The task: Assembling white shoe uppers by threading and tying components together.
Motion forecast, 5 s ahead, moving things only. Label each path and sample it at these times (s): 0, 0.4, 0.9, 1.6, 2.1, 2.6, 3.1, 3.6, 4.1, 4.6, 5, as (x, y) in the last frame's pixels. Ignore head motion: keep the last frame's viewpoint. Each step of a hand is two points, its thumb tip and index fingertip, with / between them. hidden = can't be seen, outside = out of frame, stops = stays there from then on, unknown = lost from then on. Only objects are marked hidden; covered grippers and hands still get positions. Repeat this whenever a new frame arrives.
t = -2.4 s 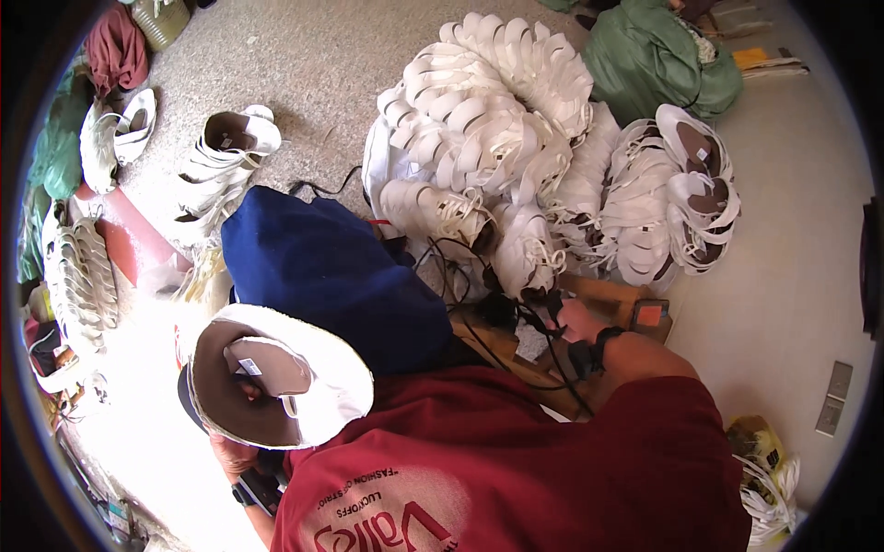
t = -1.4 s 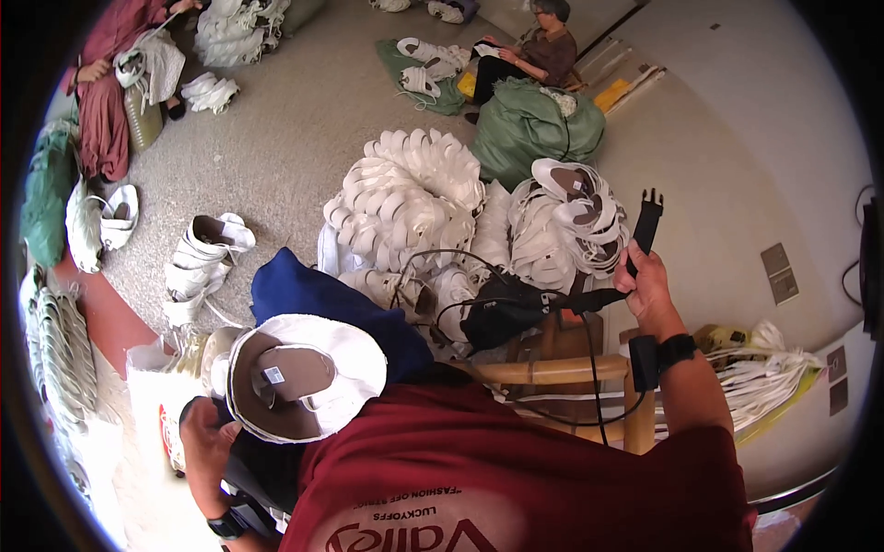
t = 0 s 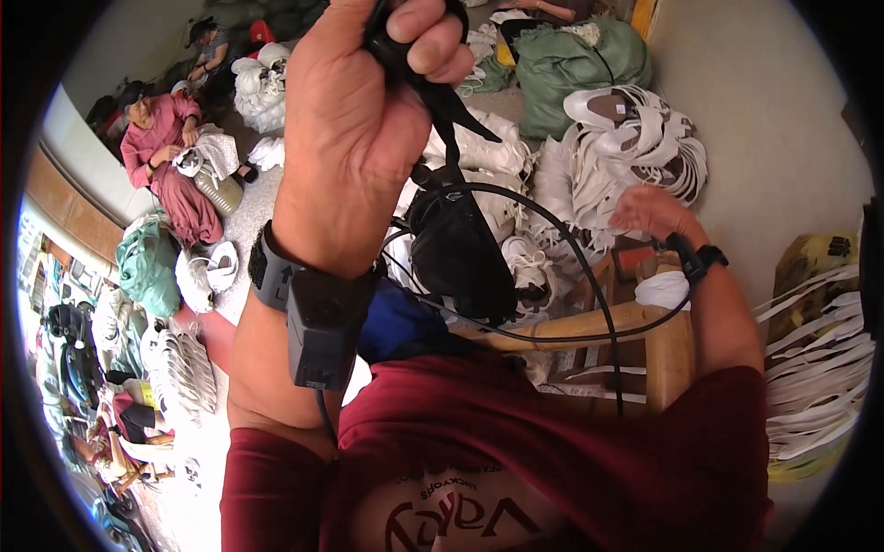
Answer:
black waist bag with buckle strap: (459, 255) (513, 223) (505, 243) (468, 291) (523, 296) (519, 310) (540, 298) (519, 285) (524, 284) (536, 282) (550, 303)
left hand: outside/(386, 4) outside outside (304, 81)/(328, 130) (546, 210)/(547, 225) (561, 250)/(559, 252) (568, 307)/(571, 292) (588, 347)/(590, 308) (580, 350)/(584, 313) (603, 333)/(598, 317) (577, 268)/(562, 296)
right hand: (624, 198)/(620, 209) (609, 254)/(597, 256) (533, 297)/(521, 298) (570, 286)/(557, 286) (573, 252)/(568, 248) (561, 254)/(549, 248) (615, 272)/(606, 272) (585, 379)/(576, 374) (574, 389)/(568, 373) (654, 349)/(645, 321) (691, 333)/(688, 333)

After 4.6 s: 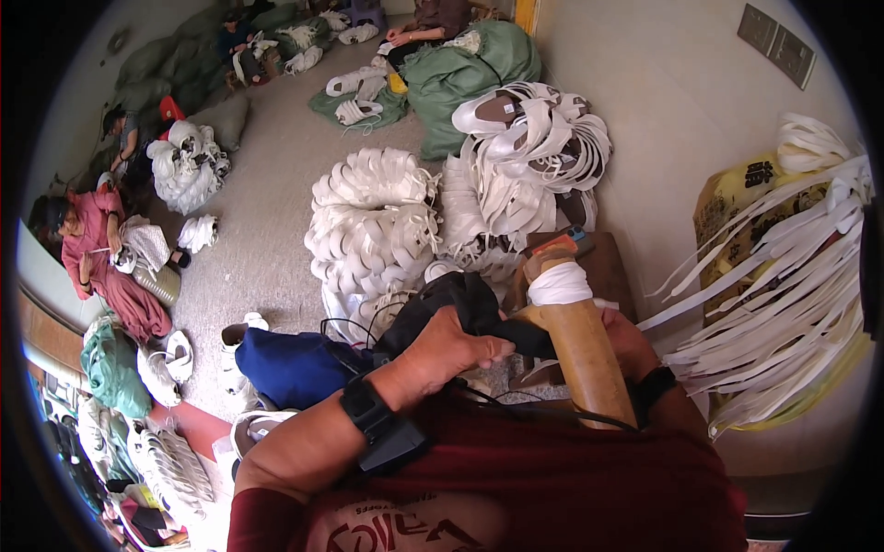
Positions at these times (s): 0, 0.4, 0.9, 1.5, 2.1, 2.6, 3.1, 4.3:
black waist bag with buckle strap: (435, 310) (444, 330) (449, 337) (436, 357) (448, 351) (436, 356) (454, 344) (456, 346)
left hand: (512, 342)/(506, 327) (456, 291)/(455, 320) (488, 292)/(478, 284) (529, 320)/(522, 284) (526, 302)/(536, 274) (518, 351)/(532, 273) (463, 296)/(495, 257) (529, 283)/(524, 294)
right hand: (577, 341)/(561, 315) (608, 315)/(606, 316) (633, 263)/(597, 253) (588, 272)/(576, 268) (590, 274)/(575, 289) (587, 275)/(570, 283) (593, 275)/(578, 289) (577, 300)/(559, 292)

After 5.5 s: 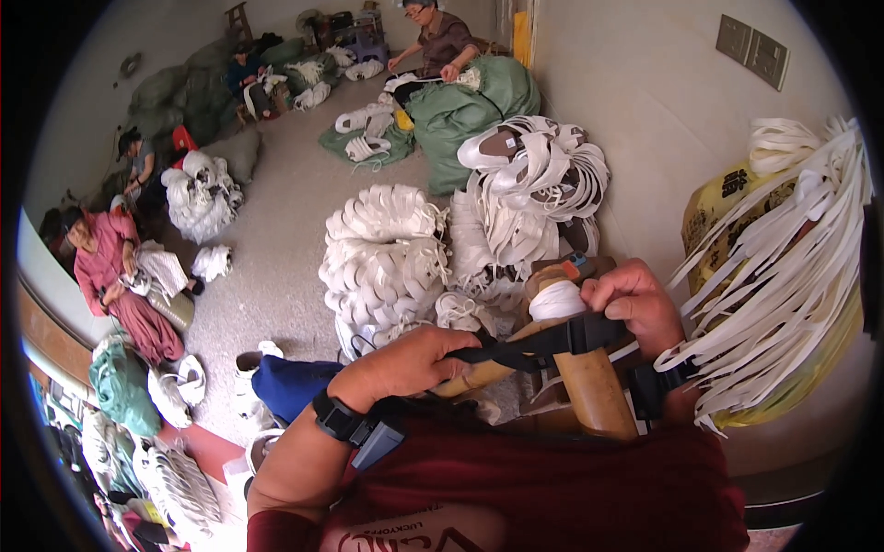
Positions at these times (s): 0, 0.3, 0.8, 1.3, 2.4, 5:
black waist bag with buckle strap: (442, 379) (437, 356) (436, 362) (422, 357) (418, 321) hidden
left hand: (469, 372)/(476, 354) (458, 333)/(458, 315) (449, 326)/(441, 342) (394, 352)/(394, 341) (341, 382)/(340, 365) (268, 465)/(253, 456)
right hand: (611, 312)/(599, 311) (582, 279)/(585, 286) (505, 176)/(511, 185) (416, 167)/(426, 168) (260, 126)/(265, 125) (281, 437)/(271, 420)

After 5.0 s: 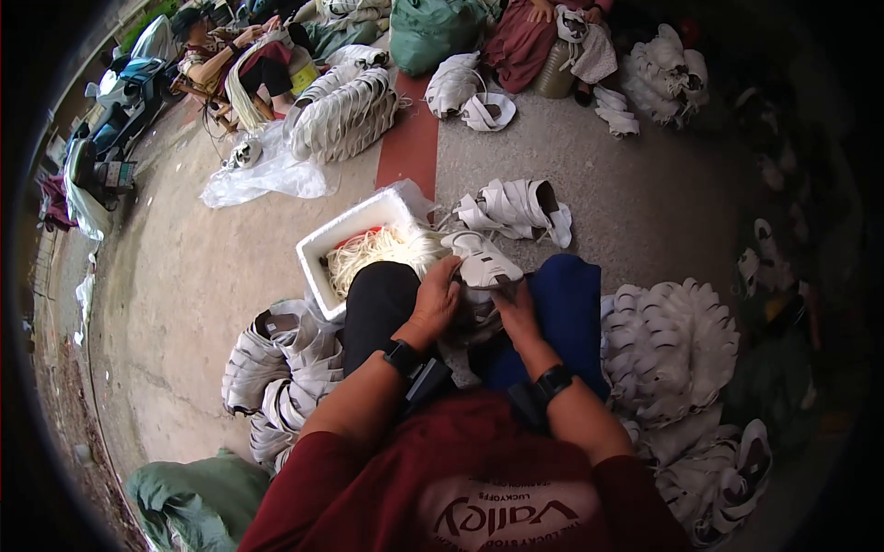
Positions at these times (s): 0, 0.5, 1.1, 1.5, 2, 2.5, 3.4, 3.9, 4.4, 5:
stack of white shoe uppers: (479, 273) (484, 277) (477, 273) (476, 278) (484, 266) (487, 277) (494, 308) stops
small stack of white shoe uppers: (490, 210) (490, 210) (490, 210) (476, 213) (487, 234) (514, 280) (537, 356) (536, 348) (526, 346) (516, 345)
left hand: (449, 283)/(456, 260) (456, 294)/(464, 266) (471, 317)/(461, 282) (467, 314)/(459, 288) (468, 305)/(465, 277) (452, 255)/(462, 256) (493, 386)/(490, 346) (491, 369)/(499, 347) (489, 397)/(495, 336) (458, 385)/(471, 324)
right hand: (491, 295)/(506, 272) (542, 250)/(544, 245) (504, 227)/(506, 211) (485, 240)/(483, 228) (499, 234)/(508, 232) (560, 332)/(562, 326) (507, 406)/(505, 362) (523, 400)/(515, 369) (518, 410)/(512, 364) (556, 381)/(551, 371)

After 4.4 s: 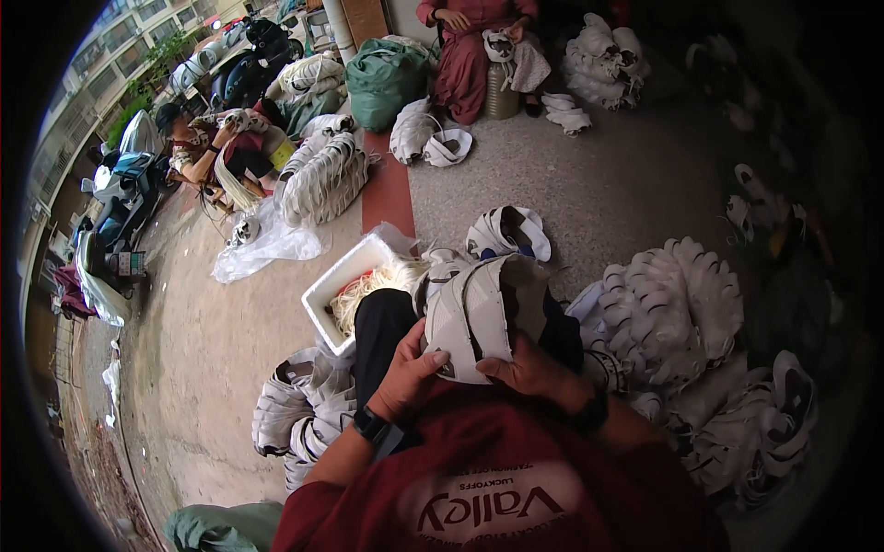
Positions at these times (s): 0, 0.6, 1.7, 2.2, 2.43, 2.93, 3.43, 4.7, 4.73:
stack of white shoe uppers: (439, 273) (439, 273) (439, 273) (439, 273) (439, 273) (430, 293) (417, 275) (428, 271) (427, 271)
small stack of white shoe uppers: (481, 317) (468, 313) (374, 321) (220, 299) (313, 284) (341, 285) (455, 284) (445, 290) (446, 290)
left hand: (444, 358)/(452, 314) (413, 349)/(426, 306) (258, 359)/(279, 336) (197, 378)/(200, 343) (278, 337)/(267, 302) (353, 340)/(338, 305) (476, 325)/(479, 308) (433, 305)/(423, 284) (435, 305)/(426, 283)
right hand: (478, 369)/(469, 334) (494, 330)/(493, 325) (484, 222)/(480, 230) (599, 258)/(607, 260) (486, 291)/(497, 281) (481, 291)/(471, 277) (504, 264)/(505, 260) (456, 310)/(470, 273) (458, 310)/(472, 273)

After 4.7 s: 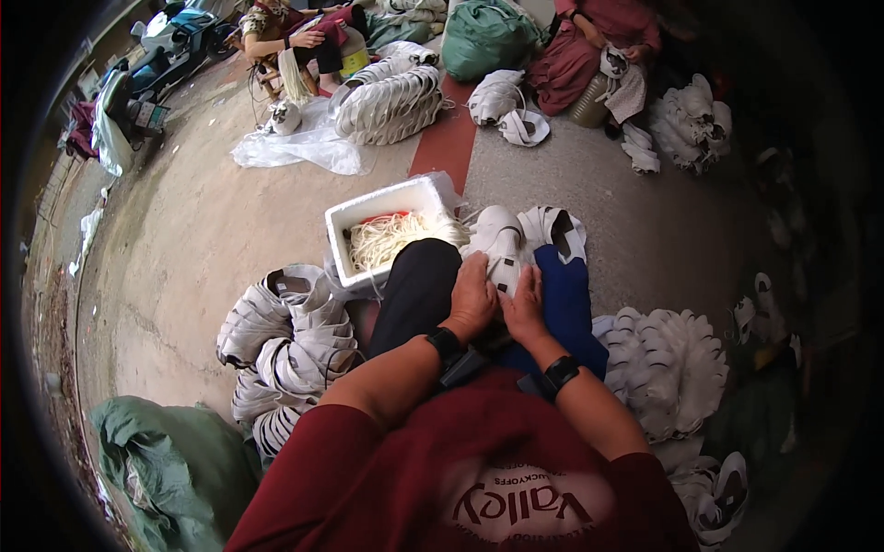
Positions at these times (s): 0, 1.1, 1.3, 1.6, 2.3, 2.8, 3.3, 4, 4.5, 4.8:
small stack of white shoe uppers: (503, 270) (501, 291) stops
white shoelace: hidden hidden (442, 252) (430, 237) (438, 196) (534, 300) (513, 339) (466, 292) (507, 293) (507, 288)
few white shoelaces: hidden hidden (442, 251) (430, 237) (438, 196) (536, 305) (494, 357) stops
left hand: (483, 280)/(483, 254) (424, 252)/(433, 244) (431, 257)/(438, 252) (415, 240)/(413, 237) (424, 188)/(424, 192) (418, 287)/(417, 287) (353, 321)/(351, 318) (337, 269)/(341, 281) (510, 296)/(511, 289) (501, 292)/(500, 292)
right hand: (500, 293)/(528, 264) (563, 312)/(576, 290) (562, 313)/(574, 290) (560, 309)/(571, 287) (541, 284)/(557, 253) (645, 318)/(642, 318) (614, 332)/(607, 340) (563, 314)/(562, 319) (511, 297)/(513, 298) (514, 289)/(520, 291)

